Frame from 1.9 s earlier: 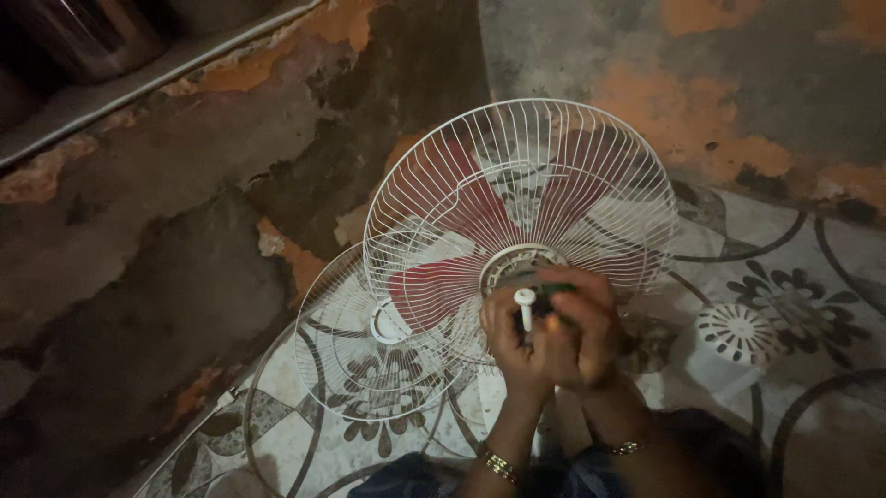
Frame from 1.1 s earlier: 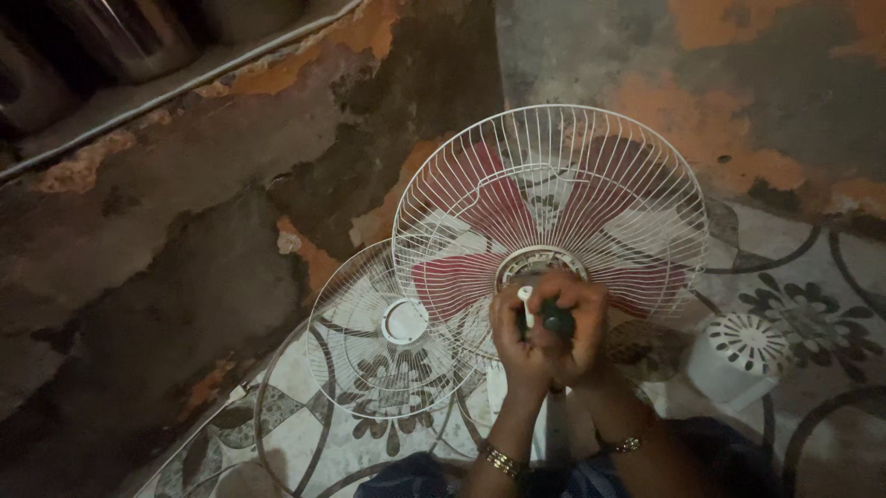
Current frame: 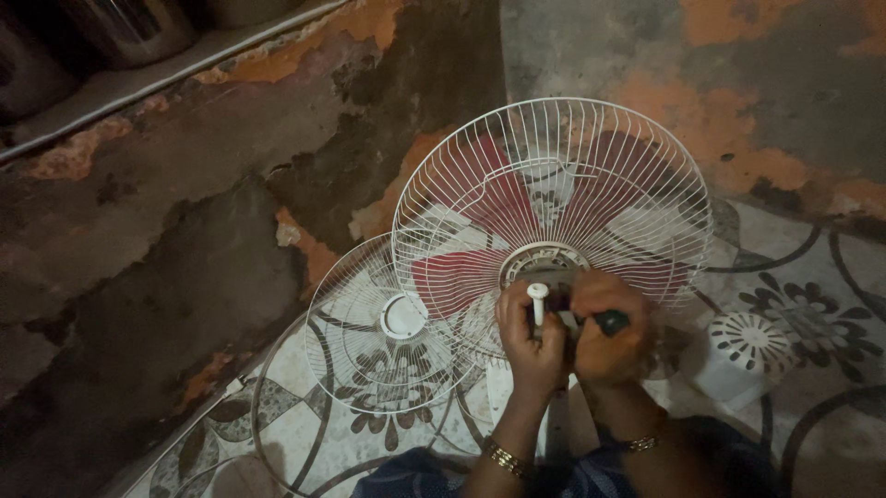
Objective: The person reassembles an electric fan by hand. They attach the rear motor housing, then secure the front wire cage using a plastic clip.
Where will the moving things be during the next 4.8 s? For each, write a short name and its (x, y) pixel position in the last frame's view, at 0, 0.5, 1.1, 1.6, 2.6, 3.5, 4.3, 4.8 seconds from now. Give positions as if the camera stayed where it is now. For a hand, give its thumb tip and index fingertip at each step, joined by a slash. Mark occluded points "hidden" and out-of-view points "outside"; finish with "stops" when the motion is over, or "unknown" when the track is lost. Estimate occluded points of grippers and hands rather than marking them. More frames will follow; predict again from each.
white table fan with red blades: (545, 261) (548, 264) (544, 258) (544, 260) (549, 265) (562, 274) (555, 268) (552, 269)
green-handled screwdriver: (606, 322) (664, 320) (682, 359) (705, 410) (644, 289) (628, 199) (594, 255) (643, 225)
left hand: (549, 317)/(538, 294) (550, 318)/(540, 295) (547, 319)/(538, 295) (547, 320)/(538, 297) (553, 317)/(540, 292) (550, 257)/(549, 236) (558, 268)/(555, 246) (531, 273)/(531, 260)
right hand: (619, 319)/(593, 301) (715, 307)/(644, 315) (788, 381)/(710, 357) (699, 400)/(674, 374) (642, 307)/(622, 274) (614, 198)/(626, 177) (578, 258)/(570, 250) (651, 211)/(669, 197)

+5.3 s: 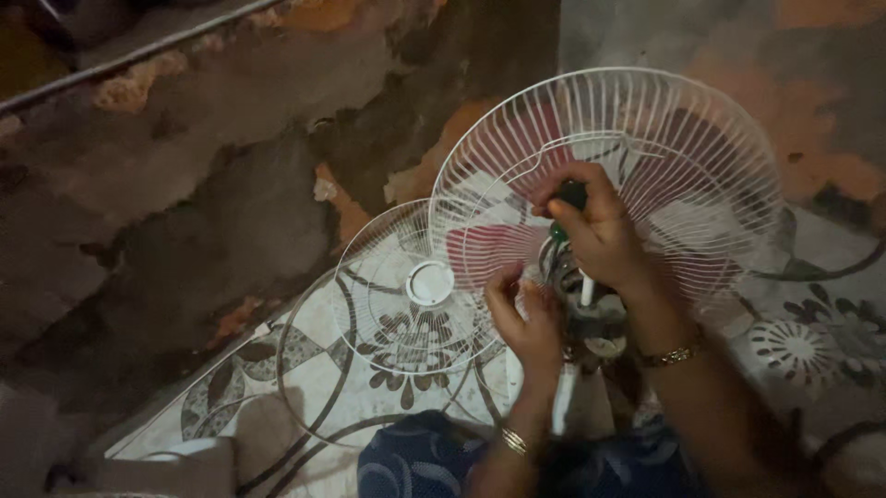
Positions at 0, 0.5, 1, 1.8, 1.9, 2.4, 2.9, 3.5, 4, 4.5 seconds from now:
white table fan with red blades: (592, 252) (578, 259) (591, 262) (596, 257) (594, 256) (602, 253) (591, 250) (590, 243) (575, 244) (589, 209)
green-handled screwdriver: (565, 219) (539, 238) (526, 228) (531, 237) (538, 238) (542, 250) (476, 266) (426, 289) (439, 291) (534, 314)
left hand: (538, 280)/(522, 265) (528, 260)/(527, 241) (547, 256)/(541, 232) (544, 258)/(542, 257) (547, 263)/(550, 263) (553, 267)/(552, 252) (500, 267)/(494, 259) (438, 277)/(440, 286) (453, 282)/(453, 289) (550, 314)/(545, 312)
right hand: (549, 207)/(549, 180) (527, 228)/(518, 207) (519, 236)/(512, 210) (512, 255)/(516, 223) (511, 258)/(522, 229) (511, 277)/(521, 233) (552, 258)/(544, 207) (560, 376)/(607, 343) (543, 362)/(564, 340) (546, 318)/(558, 305)

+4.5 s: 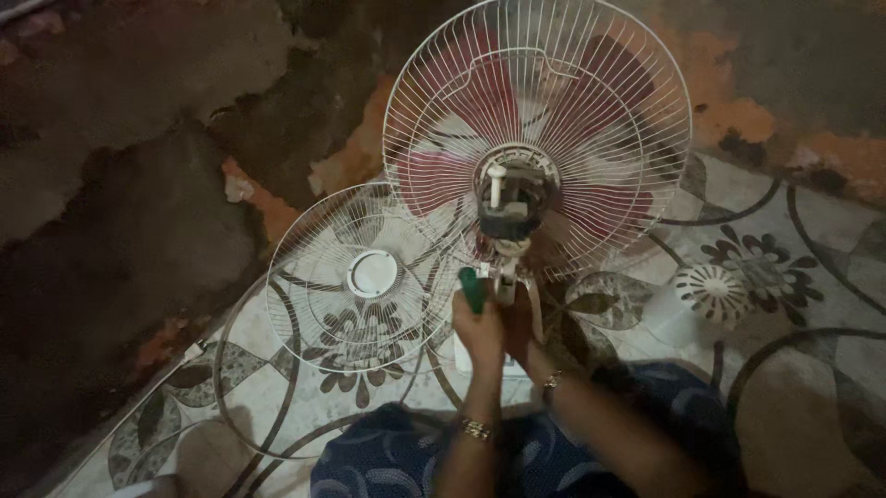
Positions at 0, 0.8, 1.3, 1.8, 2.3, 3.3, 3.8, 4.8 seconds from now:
white table fan with red blades: (518, 177) (506, 179) (491, 171) (503, 171) (502, 174) (498, 183) (511, 187) (508, 166)
green-handled screwdriver: (473, 293) (477, 318) (456, 337) (453, 330) (432, 285) (475, 278) (413, 182) (433, 249)
white vented motor housing: (698, 304) (698, 304) (668, 283) (626, 306) (636, 244) (515, 191) (484, 160) (491, 214)
left hand: (489, 290)/(485, 290) (487, 307)/(471, 306) (465, 325)/(464, 328) (460, 312)/(458, 317) (449, 263)/(445, 253) (495, 252)/(462, 223) (432, 163)/(435, 164) (456, 234)/(436, 204)
right hand: (490, 294)/(501, 279) (493, 331)/(498, 315) (625, 255)/(682, 230) (601, 301)/(655, 249) (669, 297)/(715, 176) (560, 199)/(607, 78) (544, 220)/(567, 69) (517, 284)/(516, 162)

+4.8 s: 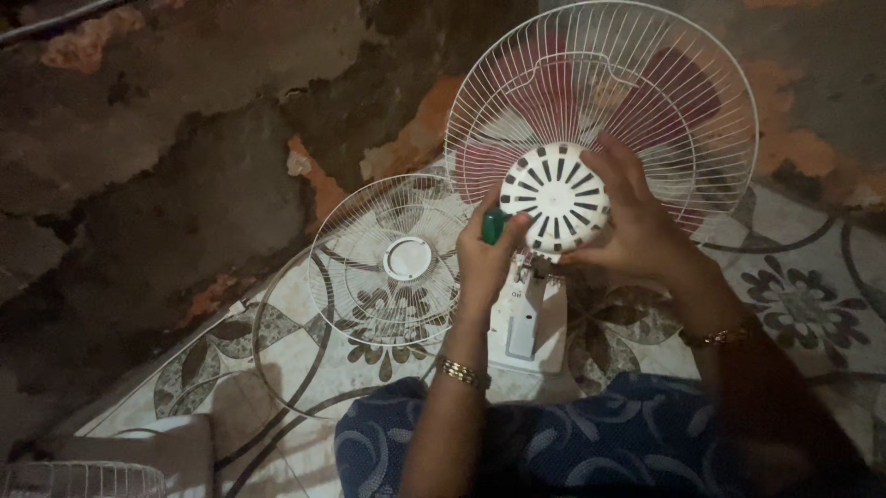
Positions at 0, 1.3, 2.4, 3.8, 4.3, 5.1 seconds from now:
white table fan with red blades: (570, 163) (568, 172) (563, 164) (549, 191) stops
green-handled screwdriver: (493, 230) (482, 280) (467, 258) (519, 272) (542, 279) (574, 293)
white vented motor housing: (555, 198) (563, 213) (563, 211) (611, 209) (678, 252) (612, 200)
left hand: (517, 216)/(499, 192) (493, 279)/(489, 268) (486, 243)/(479, 233) (544, 265)/(538, 254) (568, 282)/(564, 275) (601, 300)/(589, 267)
right hand: (566, 266)/(582, 156) (587, 258)/(551, 196) (537, 312)/(570, 270) (604, 254)/(702, 162) (654, 301)/(779, 251) (614, 239)/(667, 138)

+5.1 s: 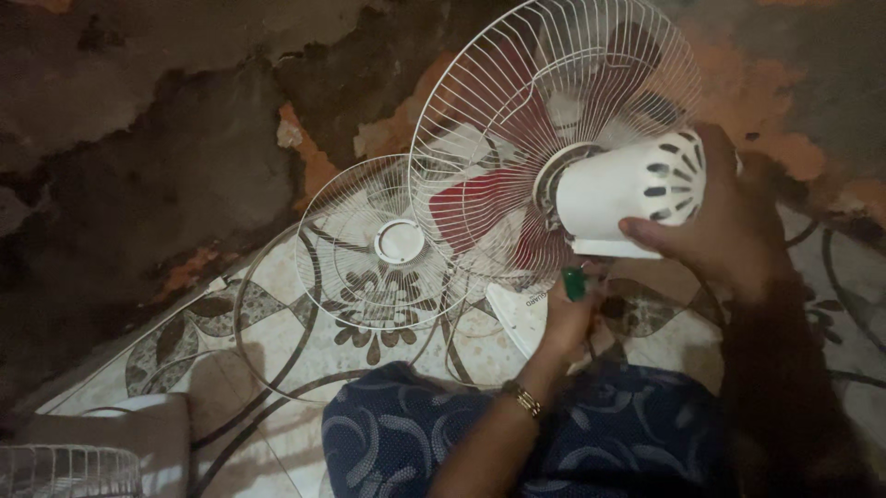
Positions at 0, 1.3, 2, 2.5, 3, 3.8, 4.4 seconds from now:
white table fan with red blades: (561, 184) (568, 178) (552, 185) (556, 177) (560, 171) stops
green-handled screwdriver: (574, 286) (530, 264) (398, 237) (504, 222) (606, 196) (613, 203) (600, 217)
white vented motor housing: (630, 192) (619, 202) (614, 204) stops
left hand: (602, 295)/(591, 261) (543, 263)/(535, 245) (419, 221)/(392, 210) (517, 206)/(507, 178) (650, 195)/(625, 158) (666, 222)/(629, 166) (626, 204)/(603, 176)
right hand: (631, 234)/(696, 130) (600, 256)/(672, 170) (616, 257)/(675, 170) (618, 237)/(658, 156) (619, 238)/(654, 163) (619, 234)/(655, 169) (617, 234)/(664, 185)

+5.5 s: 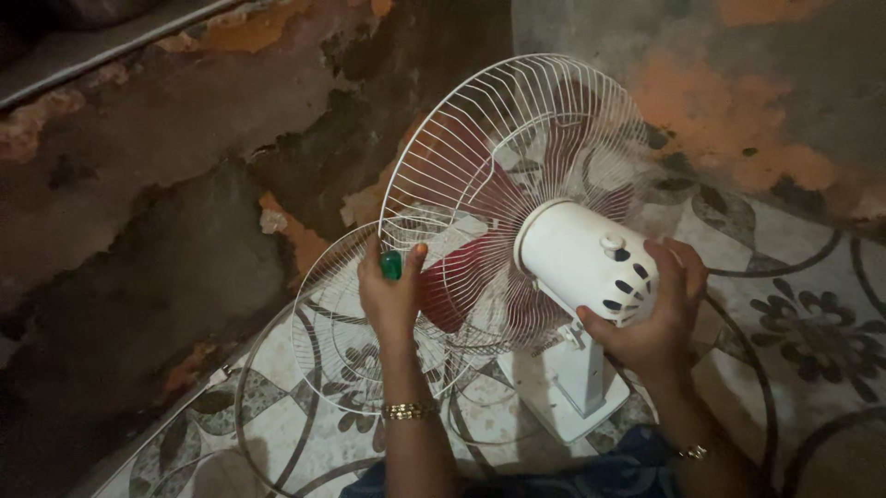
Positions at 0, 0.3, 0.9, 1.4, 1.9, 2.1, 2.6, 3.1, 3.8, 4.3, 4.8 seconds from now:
green-handled screwdriver: (390, 267) (385, 269) (382, 270) (384, 270) (385, 271) (385, 274) (387, 273) (389, 275) (386, 271) (387, 274) (410, 289)
white vented motor housing: (590, 264) (588, 265) (585, 266) (583, 262) (582, 263) (583, 265) (580, 262) (579, 265) (574, 263) (578, 256) (573, 250)
right hand: (586, 306)/(647, 243) (583, 307)/(646, 241) (576, 315)/(637, 243) (580, 310)/(638, 241) (579, 309)/(637, 248) (580, 312)/(638, 249) (578, 308)/(637, 252) (576, 313)/(636, 253) (575, 306)/(629, 245) (581, 295)/(638, 233) (571, 291)/(632, 233)

